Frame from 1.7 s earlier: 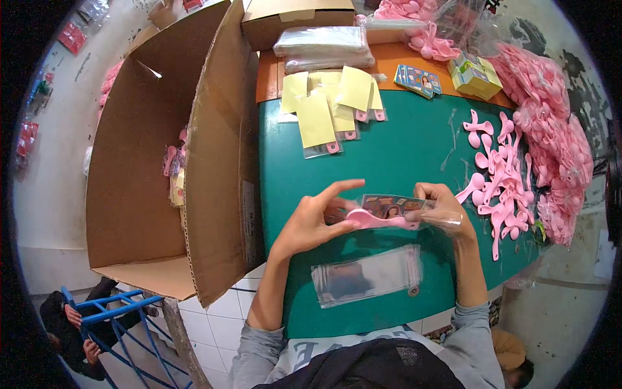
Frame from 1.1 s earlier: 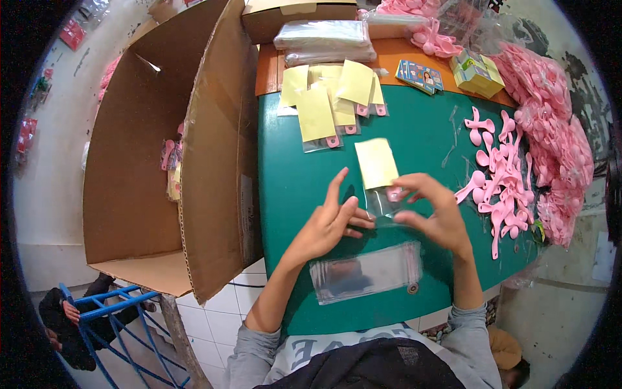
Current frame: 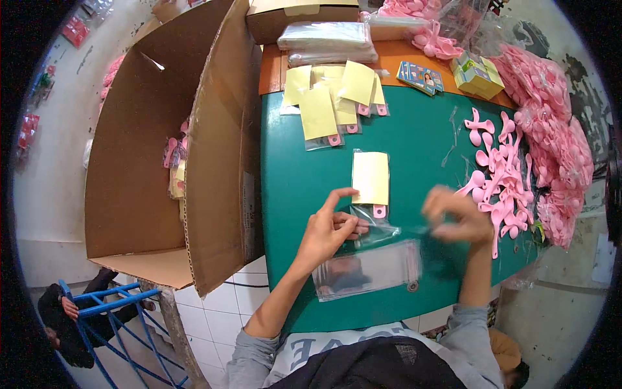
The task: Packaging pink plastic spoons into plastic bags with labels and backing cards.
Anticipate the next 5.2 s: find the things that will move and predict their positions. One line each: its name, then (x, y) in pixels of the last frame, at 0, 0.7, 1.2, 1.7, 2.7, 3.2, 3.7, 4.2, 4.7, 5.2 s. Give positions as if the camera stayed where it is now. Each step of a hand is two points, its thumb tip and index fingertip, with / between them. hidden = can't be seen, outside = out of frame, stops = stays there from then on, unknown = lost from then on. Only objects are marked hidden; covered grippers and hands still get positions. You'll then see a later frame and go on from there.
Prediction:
clear packet with pink spoon and card: (370, 190) (371, 187) (372, 187) (361, 179) (357, 187) (358, 188) (345, 122) stops
pink plastic spoon: (472, 183) (472, 183) (472, 183) (472, 183) (472, 183) (472, 183) (467, 189) (456, 199) (428, 202) (414, 216)
clear plastic bag: hidden hidden hidden hidden hidden hidden (375, 265) (384, 254) (376, 232) (384, 238)
left hand: (353, 214)/(349, 187) (352, 209)/(364, 206) (354, 219)/(357, 208) (357, 215)/(349, 207) (347, 211)/(336, 205) (351, 216)/(346, 183) (394, 261)/(397, 238) (389, 246)/(388, 234) (376, 218)/(370, 211) (388, 224)/(391, 207)
right hand: (435, 237)/(437, 223) (383, 224)/(385, 208) (390, 222)/(396, 212) (389, 213)/(388, 206) (378, 207)/(383, 205) (382, 208)/(377, 189) (474, 195)/(469, 184) (474, 179)/(470, 170) (440, 193)/(444, 181) (426, 203)/(435, 186)

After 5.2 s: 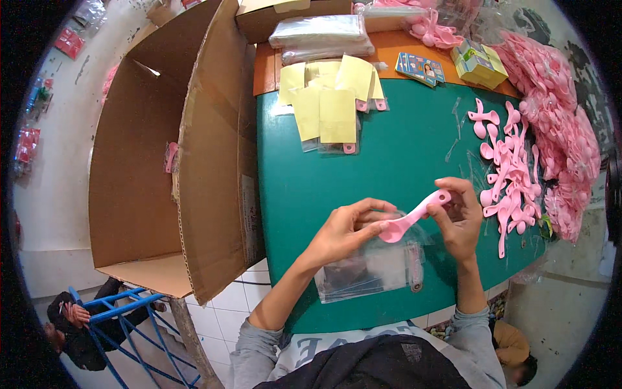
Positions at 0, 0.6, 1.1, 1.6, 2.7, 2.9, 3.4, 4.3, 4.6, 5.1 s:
pink plastic spoon: (413, 217) (407, 255) (375, 273) (387, 244) (384, 256) (388, 255) (397, 223) (392, 175) (387, 211) (387, 210)
clear plastic bag: (384, 238) (396, 261) (379, 277) (389, 236) (395, 242) (395, 243) (403, 210) (397, 181) (379, 191) (377, 190)
picture card with yellow back: hidden (428, 69) (441, 69) (428, 217) (411, 229) (401, 233) (401, 203) (392, 165) (378, 178) (375, 179)
left hand: (387, 224)/(391, 206) (377, 248)/(401, 244) (367, 239)/(396, 253) (378, 211)/(391, 212) (393, 229)/(398, 215) (399, 234)/(397, 202) (373, 211)/(361, 169) (361, 200)/(354, 174) (363, 232)/(358, 194) (367, 229)/(365, 196)
right hand: (427, 202)/(435, 183) (440, 60)/(447, 67) (450, 62)/(456, 62) (452, 205)/(450, 194) (422, 234)/(427, 219) (406, 238)/(406, 219) (421, 210)/(420, 203) (411, 208)/(413, 185) (389, 245)/(388, 229) (375, 251)/(380, 240)

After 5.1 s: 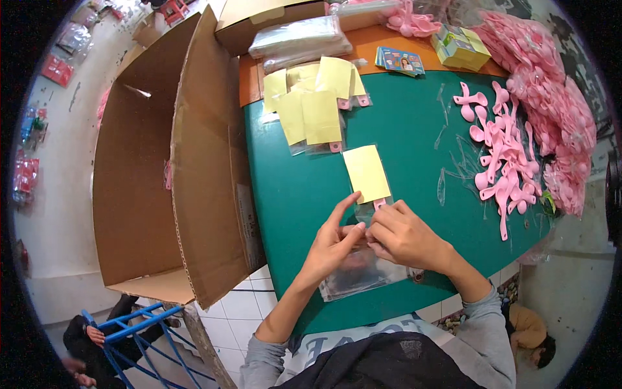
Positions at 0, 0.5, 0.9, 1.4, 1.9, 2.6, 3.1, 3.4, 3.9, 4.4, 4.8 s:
pink plastic spoon: (379, 203) (373, 212) (383, 227) (376, 242) (373, 242) (367, 240) (358, 173) hidden hidden hidden hidden
clear plastic bag: (368, 185) (368, 191) (375, 210) (367, 217) (359, 216) (355, 214) (346, 138) (330, 84) stops
picture card with yellow back: (366, 174) (369, 179) (371, 197) (365, 209) (357, 211) (353, 208) (344, 132) (328, 81) stops
pink plastic spoon: (470, 99) (470, 99) (470, 99) (470, 99) (470, 99) (470, 99) (470, 99) (467, 100) (457, 177) (424, 206) (410, 211)
clear plastic bag: hidden hidden hidden hidden hidden hidden hidden (370, 264) (380, 250) (368, 235) (365, 238)
left hand: (362, 225)/(358, 192) (354, 220)/(367, 213) (349, 249)/(358, 232) (355, 252)/(354, 244) (355, 249)/(352, 246) (348, 245)/(340, 227) (330, 178)/(326, 138) (370, 200)/(361, 175) (388, 239)/(388, 220) (375, 229)/(370, 213) (377, 234)/(374, 212)
right hand: (373, 245)/(376, 234) (493, 137)/(495, 129) (392, 233)/(396, 225) (389, 249)/(393, 240) (387, 236)/(392, 235) (380, 232)/(378, 215) (435, 164)/(429, 151) (470, 98)/(462, 88) (472, 158)/(478, 142) (444, 193)/(452, 180) (433, 193)/(443, 175)

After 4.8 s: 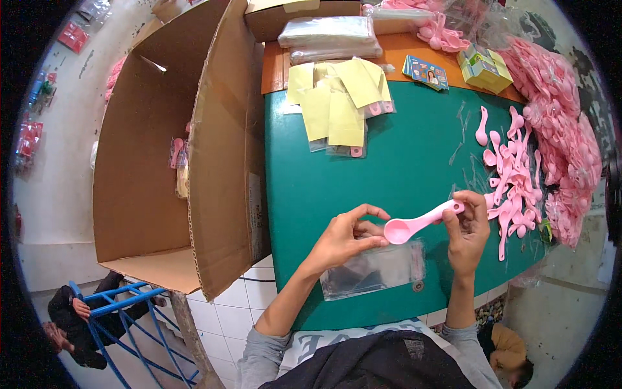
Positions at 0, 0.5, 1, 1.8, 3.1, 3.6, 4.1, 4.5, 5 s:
pink plastic spoon: (422, 222) (408, 228) (397, 236) (368, 242) (371, 222) (382, 224) (385, 195) (383, 228) (381, 239)
clear plastic bag: (374, 243) (385, 245) (407, 246) (381, 232) (376, 210) (389, 211) (392, 193) (369, 209) (367, 218)
picture card with yellow back: hidden hidden (427, 72) (427, 179) (383, 196) (383, 202) (388, 183) (369, 196) (367, 206)
left hand: (385, 240)/(384, 218) (392, 229)/(396, 214) (389, 216)/(401, 223) (377, 195)/(389, 202) (373, 202)/(368, 190) (373, 214)/(377, 173) (357, 216)/(344, 173) (349, 267)/(349, 235) (359, 256)/(359, 224)
right hand: (445, 208)/(456, 191) (421, 215)/(441, 195) (432, 74)/(437, 80) (433, 186)/(439, 158) (405, 193)/(410, 185) (410, 200)/(411, 192) (413, 209)/(417, 194) (375, 272)/(373, 256) (369, 281)/(372, 272)

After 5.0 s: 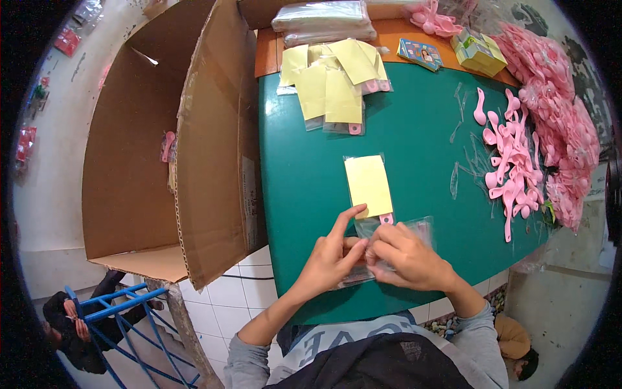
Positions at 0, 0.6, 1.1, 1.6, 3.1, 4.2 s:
pink plastic spoon: (386, 219) (381, 223) (387, 246) (381, 253) (350, 122) (350, 122)
clear plastic bag: (369, 197) (366, 202) (370, 215) (368, 218) (340, 94) (340, 94)
picture card with yellow back: (368, 186) (364, 187) (369, 209) (367, 212) (339, 89) (339, 89)
pink plastic spoon: (479, 108) (479, 108) (479, 108) (479, 108) (452, 206) (438, 202)
left hand: (362, 239)/(361, 206) (356, 240)/(368, 234) (357, 258)/(355, 250) (351, 251)/(345, 231) (399, 218)/(398, 213) (403, 204)/(405, 208)
right hand: (375, 266)/(378, 256) (420, 222)/(427, 191) (389, 253)/(394, 245) (388, 243)/(393, 238) (480, 184)/(477, 174) (468, 188)/(476, 175)

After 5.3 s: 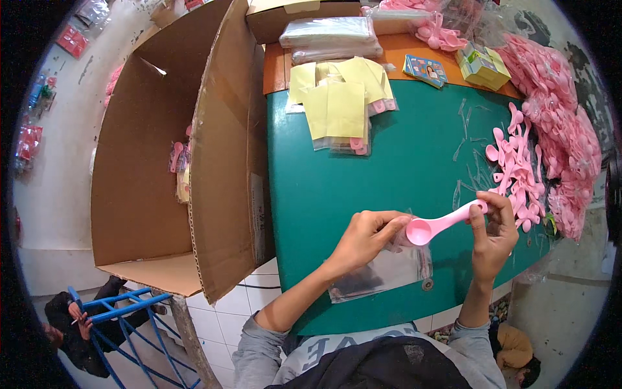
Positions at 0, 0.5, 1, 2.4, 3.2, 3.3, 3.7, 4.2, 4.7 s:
pink plastic spoon: (445, 222) (452, 217) (455, 214) (388, 237) (379, 238) (378, 237) (392, 248) (409, 248) (397, 233)
clear plastic bag: (391, 245) (395, 241) (399, 245) (412, 207) (400, 211) (401, 212) (410, 241) (422, 240) (390, 216)
picture card with yellow back: hidden hidden hidden (426, 69) (446, 173) (449, 174) (431, 229) (418, 235) (386, 199)
left hand: (404, 217)/(409, 216) (402, 239)/(414, 210) (410, 240)/(414, 215) (388, 203)/(409, 208) (394, 200)/(404, 206) (395, 201)/(404, 206) (405, 224)/(404, 226) (384, 256)/(396, 197) (372, 254)/(361, 213)
right hand: (472, 205)/(478, 192) (480, 204)/(486, 193) (484, 200)/(489, 190) (435, 65)/(437, 73) (464, 158)/(465, 153) (468, 161)/(468, 156) (445, 216)/(448, 207) (439, 233)/(444, 225) (407, 264)/(408, 235)

